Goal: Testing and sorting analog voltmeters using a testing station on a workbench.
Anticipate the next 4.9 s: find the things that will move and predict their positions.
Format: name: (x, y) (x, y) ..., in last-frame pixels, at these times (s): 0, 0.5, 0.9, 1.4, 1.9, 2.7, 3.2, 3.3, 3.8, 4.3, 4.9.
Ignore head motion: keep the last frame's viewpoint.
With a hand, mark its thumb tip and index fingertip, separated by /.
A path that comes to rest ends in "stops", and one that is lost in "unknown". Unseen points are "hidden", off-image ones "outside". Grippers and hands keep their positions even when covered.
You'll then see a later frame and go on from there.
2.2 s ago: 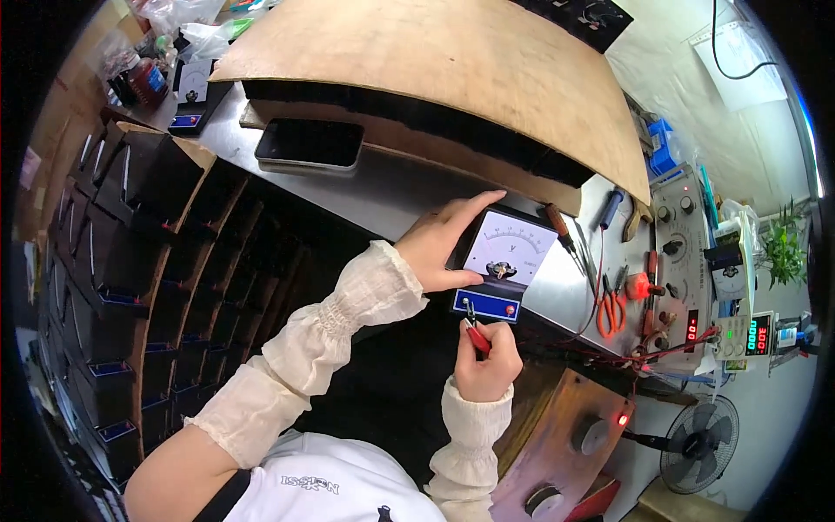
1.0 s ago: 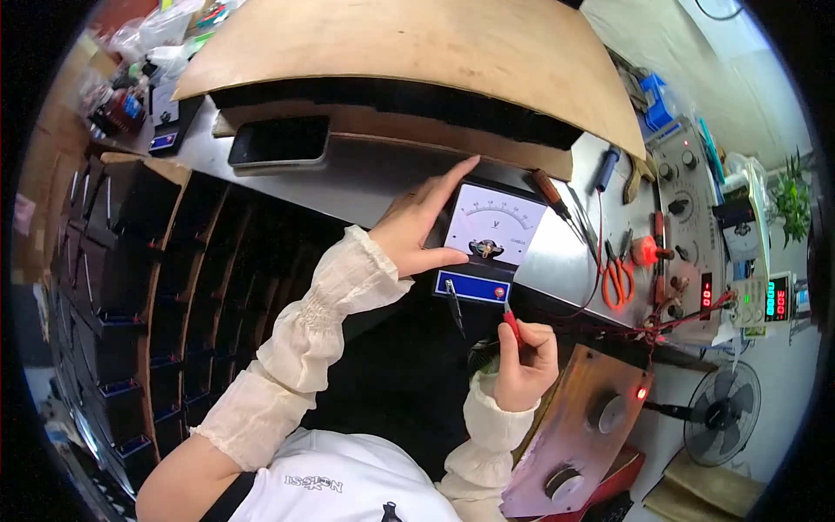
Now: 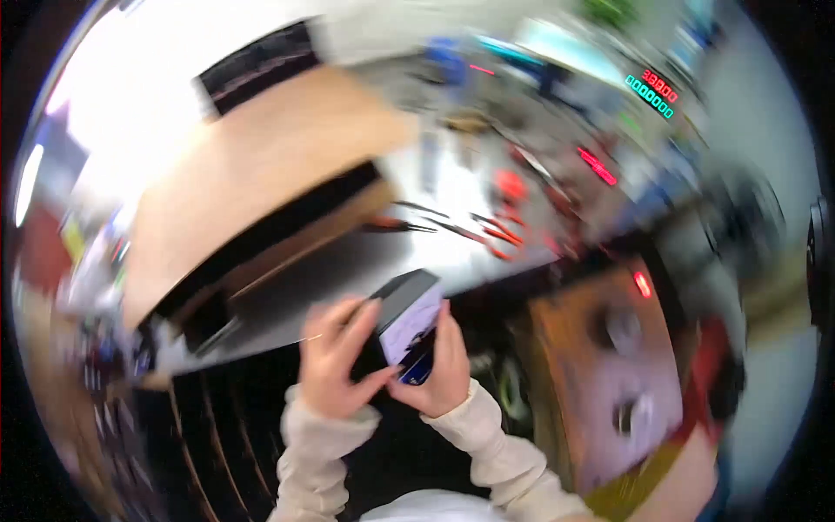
black analog voltmeter with white dial: (408, 324) (655, 407) (658, 404) (658, 404) (658, 368) (651, 307) (469, 304) (368, 316) (346, 299) (346, 297) (338, 299)
left hand: (381, 361)/(352, 294) (206, 226)/(201, 201) (274, 271)/(273, 257) (380, 321)/(377, 329) (374, 321)/(379, 316) (268, 346)/(261, 330) (401, 364)/(353, 320) (390, 351)/(322, 303) (357, 326)/(296, 261) (350, 324)/(292, 257) (351, 324)/(284, 267)
right hand: (392, 372)/(449, 305) (625, 407)/(663, 428) (628, 399)/(664, 427) (627, 399)/(663, 429) unknown

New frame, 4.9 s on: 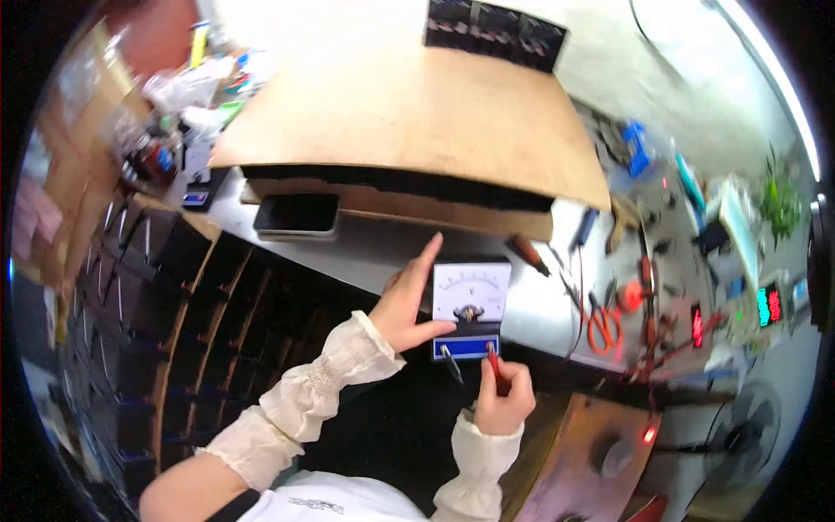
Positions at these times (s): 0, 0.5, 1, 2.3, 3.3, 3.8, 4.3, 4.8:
black analog voltmeter with white dial: (470, 304) (291, 311) hidden (64, 358) (60, 357) (60, 373) stops
red alligator clip test lead: (493, 363) (441, 414) hidden hidden hidden hidden hidden hidden
black alligator clip test lead: (451, 365) (422, 404) hidden hidden hidden hidden hidden hidden
left hand: (453, 328)/(438, 239) (306, 342)/(248, 288) unknown
right hand: (487, 368)/(499, 370) (417, 402)/(427, 399) (438, 374)/(447, 366) (464, 377)/(476, 368) (467, 382)/(477, 374) (468, 385)/(479, 377) (469, 388)/(481, 383) (483, 397)/(494, 391)

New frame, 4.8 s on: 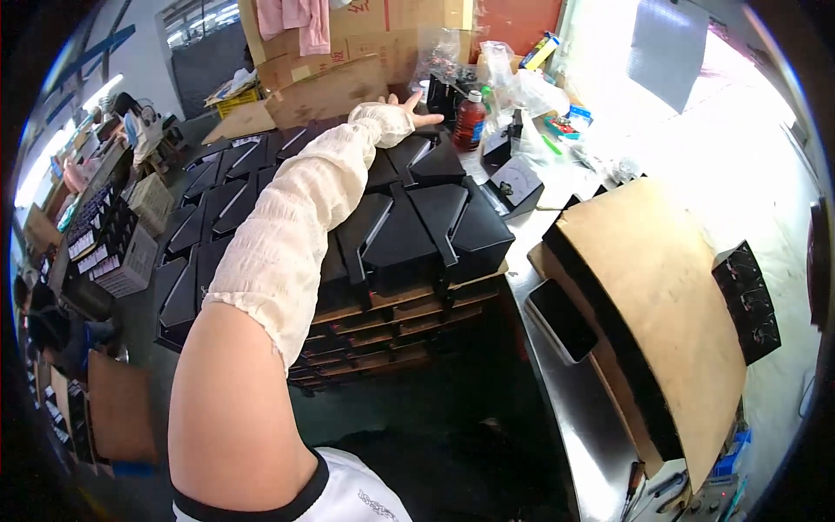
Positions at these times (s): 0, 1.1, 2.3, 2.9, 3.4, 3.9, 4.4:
black analog voltmeter with white dial: (735, 265) (735, 265) (694, 299) (678, 322) (613, 461) stops
red alligator clip test lead: hidden hidden outside outside outside (542, 500) (567, 510)
black alligator clip test lead: hidden hidden hidden outside (540, 510) (551, 483) (548, 481)
left hand: (443, 121)/(418, 93) (713, 293)/(726, 314) (679, 297)/(703, 261) (659, 340)/(686, 274) (585, 460)/(633, 421) stops
right hand: (513, 518)/(520, 520) outside outside outside (532, 508)/(534, 518) (541, 481)/(549, 492) (560, 510)/(564, 517)

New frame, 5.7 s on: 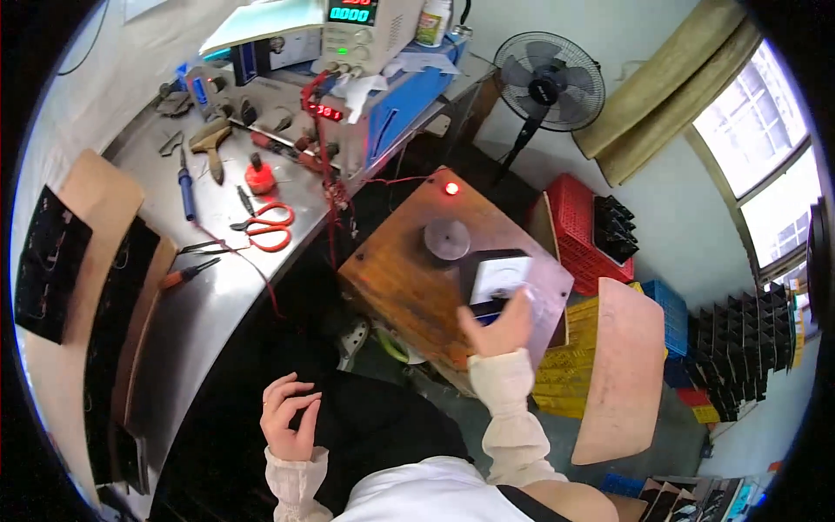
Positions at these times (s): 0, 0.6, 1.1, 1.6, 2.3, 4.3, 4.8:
black analog voltmeter with white dial: (497, 283) (540, 279) (542, 281) (538, 276) (272, 337) (479, 197) (251, 326)
left hand: (316, 408)/(306, 392) (386, 474)/(394, 432) outside outside (249, 408)/(183, 393) (245, 412)/(248, 420) (238, 405)/(180, 387)
right hand: (457, 315)/(514, 286) (511, 295)/(564, 292) (512, 298)/(564, 291) (511, 295)/(561, 283) (287, 378)/(283, 303) (444, 217)/(490, 207) (263, 365)/(260, 295)

